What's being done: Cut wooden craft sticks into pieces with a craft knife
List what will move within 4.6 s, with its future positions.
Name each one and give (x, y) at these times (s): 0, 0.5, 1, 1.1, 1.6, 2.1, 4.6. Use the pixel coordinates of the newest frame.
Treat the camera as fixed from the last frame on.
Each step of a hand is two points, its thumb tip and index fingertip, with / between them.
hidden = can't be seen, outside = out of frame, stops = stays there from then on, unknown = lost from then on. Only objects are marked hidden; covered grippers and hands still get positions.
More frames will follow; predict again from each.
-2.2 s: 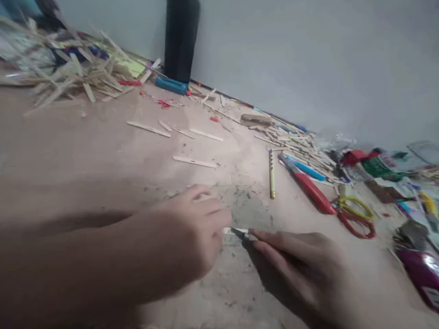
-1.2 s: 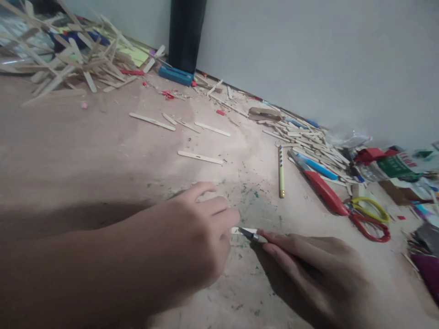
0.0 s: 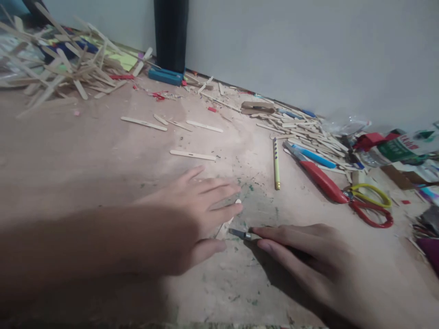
wooden craft stick: (227, 224) (229, 228) (228, 229) (228, 229) (228, 228) (229, 227) (228, 236)
left hand: (225, 240)/(241, 208) (225, 249)/(242, 212) (225, 247)/(242, 213) (226, 247)/(242, 213) (225, 246)/(242, 211) (224, 252)/(243, 213) (195, 221)/(200, 242)

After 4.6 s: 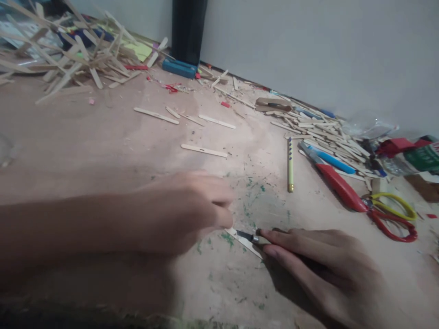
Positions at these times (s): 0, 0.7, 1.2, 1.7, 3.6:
left hand: (202, 217)/(207, 238) (198, 218)/(204, 238) (190, 224)/(207, 244) (205, 214)/(210, 242) (211, 234)/(210, 235)

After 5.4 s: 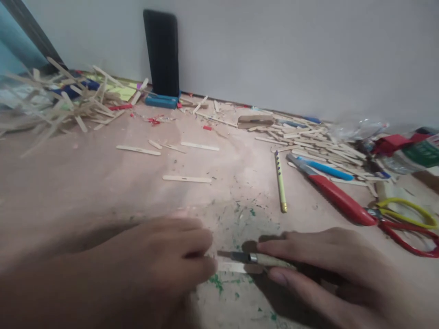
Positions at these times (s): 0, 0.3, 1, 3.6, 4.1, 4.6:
craft knife with pale wooden handle: hidden hidden (271, 282) (265, 288) (262, 287) hidden
wooden craft stick: (226, 266) (229, 269) (237, 277) (228, 285) stops

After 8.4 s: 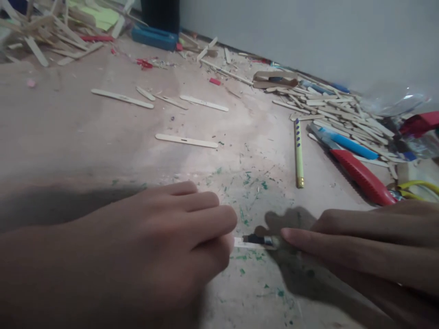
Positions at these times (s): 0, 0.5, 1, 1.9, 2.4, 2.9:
craft knife with pale wooden handle: hidden hidden (274, 253) (278, 259) stops
wooden craft stick: (239, 243) (241, 246) (226, 255) (232, 260) (232, 258) (236, 253)
left hand: (219, 232)/(199, 265) (221, 222)/(203, 242) (251, 299)/(236, 228) (225, 275)/(260, 239) (228, 270)/(260, 237) (224, 236)/(211, 250)

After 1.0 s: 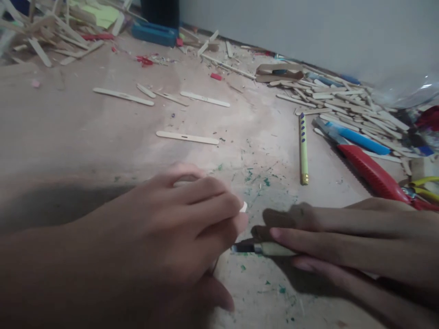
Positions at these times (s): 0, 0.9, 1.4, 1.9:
craft knife with pale wooden handle: (274, 249) (280, 256) stops
wooden craft stick: (226, 251) (232, 256) (233, 254) (236, 250)
left hand: (250, 295)/(237, 225) (226, 271)/(262, 236) (229, 266)/(261, 234) (224, 232)/(212, 247)
right hand: (301, 259)/(256, 221) (281, 311)/(263, 281) unknown

